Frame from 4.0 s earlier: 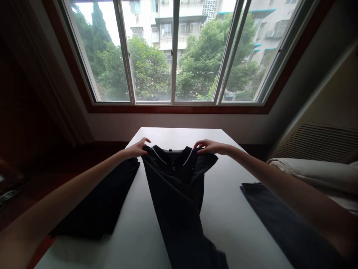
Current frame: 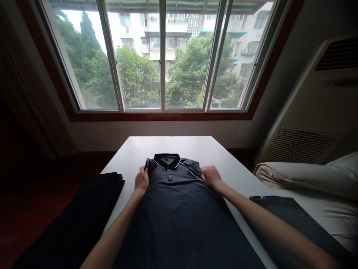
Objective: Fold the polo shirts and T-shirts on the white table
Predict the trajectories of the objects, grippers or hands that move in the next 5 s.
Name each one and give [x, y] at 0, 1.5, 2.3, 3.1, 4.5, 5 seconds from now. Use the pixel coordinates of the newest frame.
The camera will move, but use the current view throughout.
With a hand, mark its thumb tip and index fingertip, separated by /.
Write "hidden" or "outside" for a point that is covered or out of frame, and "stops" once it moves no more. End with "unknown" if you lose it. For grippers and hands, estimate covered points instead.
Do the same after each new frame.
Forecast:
navy polo shirt with white trim: [176, 217] [175, 214] [176, 212] [181, 209] [180, 212] [177, 213]
left hand: [145, 169]/[146, 171] [164, 176]/[161, 170] [168, 171]/[163, 164] [163, 161]/[159, 157] [150, 151]/[148, 149] [144, 175]/[144, 170]
right hand: [204, 174]/[203, 174] [216, 166]/[215, 158] [180, 165]/[183, 161] [190, 161]/[191, 157] unknown

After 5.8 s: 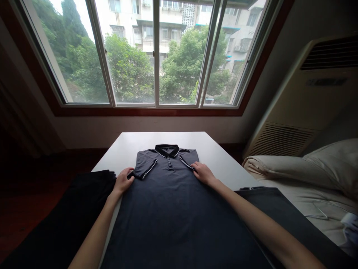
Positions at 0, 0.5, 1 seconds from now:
right hand: [194, 171]/[191, 168] [207, 172]/[205, 169] [211, 171]/[209, 171]

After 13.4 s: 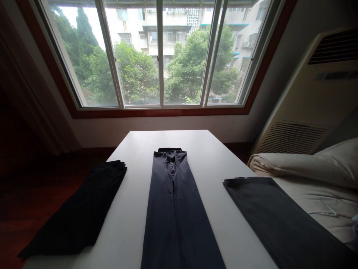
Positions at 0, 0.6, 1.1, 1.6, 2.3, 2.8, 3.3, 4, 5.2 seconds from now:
navy polo shirt with white trim: hidden hidden [178, 224] [173, 197] [172, 195] [173, 196] [173, 196] [173, 196] [194, 229]

